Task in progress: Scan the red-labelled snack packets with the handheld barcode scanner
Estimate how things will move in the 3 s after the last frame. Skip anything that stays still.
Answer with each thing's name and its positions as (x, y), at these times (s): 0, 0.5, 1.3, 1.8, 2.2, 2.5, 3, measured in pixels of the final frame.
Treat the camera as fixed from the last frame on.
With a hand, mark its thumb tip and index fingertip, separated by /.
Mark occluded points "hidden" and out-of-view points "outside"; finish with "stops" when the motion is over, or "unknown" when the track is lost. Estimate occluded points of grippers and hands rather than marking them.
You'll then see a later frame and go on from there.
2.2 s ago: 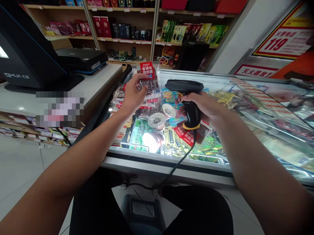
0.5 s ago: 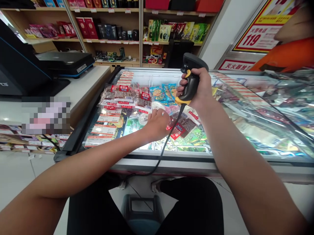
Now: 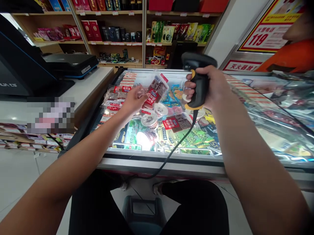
black and yellow barcode scanner: (199, 80) (187, 93) (189, 90) (189, 90) (188, 91) (183, 95) (171, 106)
red-labelled snack packet: (156, 91) (150, 93) (141, 98) (141, 98) (141, 98) hidden hidden
red-labelled snack packet: (177, 123) (177, 123) (177, 123) (178, 124) (167, 116) (147, 98) (133, 93)
left hand: (150, 95)/(148, 96) (145, 96)/(142, 97) (169, 119)/(164, 108) (166, 126)/(169, 124) (163, 112)/(164, 114) (144, 91)/(143, 97) (127, 86)/(129, 91)
right hand: (194, 72)/(193, 77) (177, 88)/(181, 91) (182, 81)/(185, 85) (181, 81)/(184, 86) (178, 82)/(182, 89) (174, 90)/(178, 93) (160, 102)/(166, 106)

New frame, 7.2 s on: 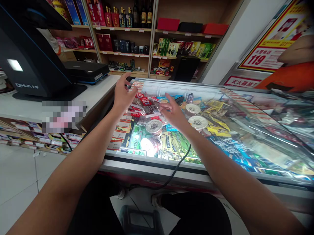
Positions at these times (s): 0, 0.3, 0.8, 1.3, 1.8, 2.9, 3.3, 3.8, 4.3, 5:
black and yellow barcode scanner: (179, 102) (179, 102) (179, 102) (179, 102) (176, 107) (143, 97) (158, 109) (159, 112) (154, 107) (153, 109)
red-labelled snack packet: (147, 104) (147, 104) (147, 104) hidden hidden (154, 104) (174, 94) (175, 92) (183, 100) (188, 105)
left hand: (139, 88)/(132, 73) (148, 85)/(129, 58) (143, 76)/(142, 93) (125, 77)/(144, 94) (162, 103)/(163, 111) (146, 85)/(147, 97) (164, 99)/(162, 110) (167, 105)/(164, 115) (161, 97)/(158, 108) (160, 101)/(156, 109)
right hand: (160, 109)/(165, 93) (183, 94)/(210, 59) (194, 84)/(183, 86) (204, 80)/(193, 104) (170, 117)/(177, 117) (153, 114)/(154, 110) (179, 99)/(176, 97) (179, 98)/(176, 97) (193, 100)/(189, 100) (167, 107)/(168, 107)

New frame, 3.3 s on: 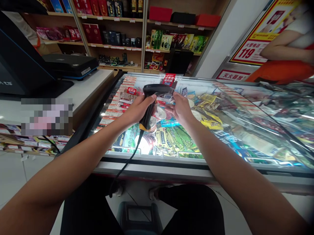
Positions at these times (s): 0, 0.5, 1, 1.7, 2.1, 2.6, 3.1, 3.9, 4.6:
black and yellow barcode scanner: (151, 104) (152, 107) (147, 102) (146, 105) (146, 103) (142, 100) (141, 100) (144, 106) (151, 113)
red-labelled snack packet: hidden hidden hidden hidden hidden hidden hidden (154, 108) (164, 100)
red-labelled snack packet: hidden hidden hidden (153, 108) (160, 106) (162, 103) (186, 102) (188, 109) (188, 109)
red-labelled snack packet: (168, 88) (168, 86) (178, 94) (182, 100) hidden hidden hidden hidden hidden
left hand: (156, 93)/(155, 105) (160, 99)/(157, 110) (154, 91)/(151, 103) (153, 95)/(150, 104) (151, 90)/(152, 102) (146, 87)/(146, 98) (146, 87)/(145, 97) (151, 94)/(150, 104) (160, 102)/(154, 115)
right hand: (172, 93)/(170, 92) (173, 92)/(170, 91) (187, 93)/(183, 94) (161, 102)/(162, 102) (168, 96)/(167, 97) (169, 96)/(167, 97) (195, 97)/(191, 100) (162, 102)/(166, 102) (170, 97)/(170, 97)

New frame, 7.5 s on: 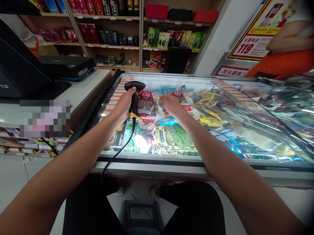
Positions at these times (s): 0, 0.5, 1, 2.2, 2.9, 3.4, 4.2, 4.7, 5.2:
black and yellow barcode scanner: (134, 99) (136, 99) (137, 96) (146, 106) (141, 103) (145, 103) (147, 107) (144, 104) (144, 105)
red-labelled snack packet: (149, 104) (150, 102) (147, 104) (176, 91) hidden hidden hidden hidden hidden
red-labelled snack packet: hidden hidden hidden hidden (151, 107) (161, 95) (174, 91) (181, 95) (181, 95)
left hand: (135, 86)/(139, 93) (140, 86)/(143, 95) (139, 85)/(138, 92) (153, 91)/(152, 105) (144, 89)/(145, 96) (150, 89)/(152, 100) (155, 92)/(155, 105) (149, 91)/(149, 102) (151, 92)/(151, 102)
right hand: (159, 96)/(159, 100) (148, 105)/(159, 99) (154, 98)/(155, 97) (185, 85)/(183, 86) (164, 98)/(162, 100) (170, 91)/(170, 92) (183, 86)/(181, 87) (188, 90)/(185, 88) (161, 99)/(161, 100)

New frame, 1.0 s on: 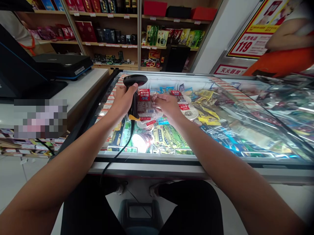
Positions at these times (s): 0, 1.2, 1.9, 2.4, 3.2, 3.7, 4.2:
black and yellow barcode scanner: (134, 95) (143, 105) (138, 102) (142, 102) (144, 106) (141, 103) (142, 104)
red-labelled snack packet: (145, 103) (174, 90) hidden hidden hidden hidden hidden
red-labelled snack packet: hidden hidden (148, 106) (158, 94) (171, 90) (179, 93) (179, 93)
left hand: (135, 84)/(135, 91) (150, 90)/(150, 104) (141, 87)/(142, 95) (147, 87)/(149, 99) (152, 90)/(153, 104) (146, 90)/(146, 101) (148, 91)/(148, 101)
right hand: (152, 97)/(153, 96) (183, 83)/(181, 84) (162, 97)/(160, 99) (168, 90)/(167, 91) (181, 85)/(179, 86) (186, 89)/(183, 86) (159, 98)/(159, 99)

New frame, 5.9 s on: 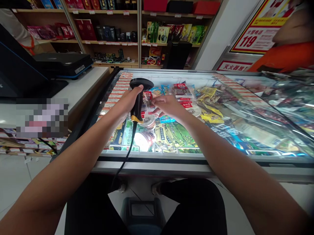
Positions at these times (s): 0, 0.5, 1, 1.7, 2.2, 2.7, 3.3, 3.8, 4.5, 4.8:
black and yellow barcode scanner: (138, 99) (140, 100) (141, 101) (144, 103) (143, 101) (137, 97) (137, 100) (142, 100) (144, 105) (143, 105)
red-labelled snack packet: (148, 102) (149, 103) (150, 102) (163, 88) (167, 85) (173, 87) (181, 89) hidden hidden hidden
red-labelled snack packet: hidden hidden hidden hidden hidden (148, 103) (148, 103) (159, 90) (163, 89) (166, 87)
left hand: (144, 84)/(145, 94) (145, 85)/(146, 95) (147, 83)/(149, 94) (150, 85)/(155, 101) (149, 84)/(155, 97) (141, 82)/(143, 91) (143, 87)/(146, 95) (146, 84)/(150, 94) (152, 92)/(152, 103) (150, 90)/(150, 103)
right hand: (151, 102)/(151, 103) (146, 104)/(148, 107) (149, 103)/(156, 107) (172, 87)/(174, 91) (175, 85)/(177, 89) unknown

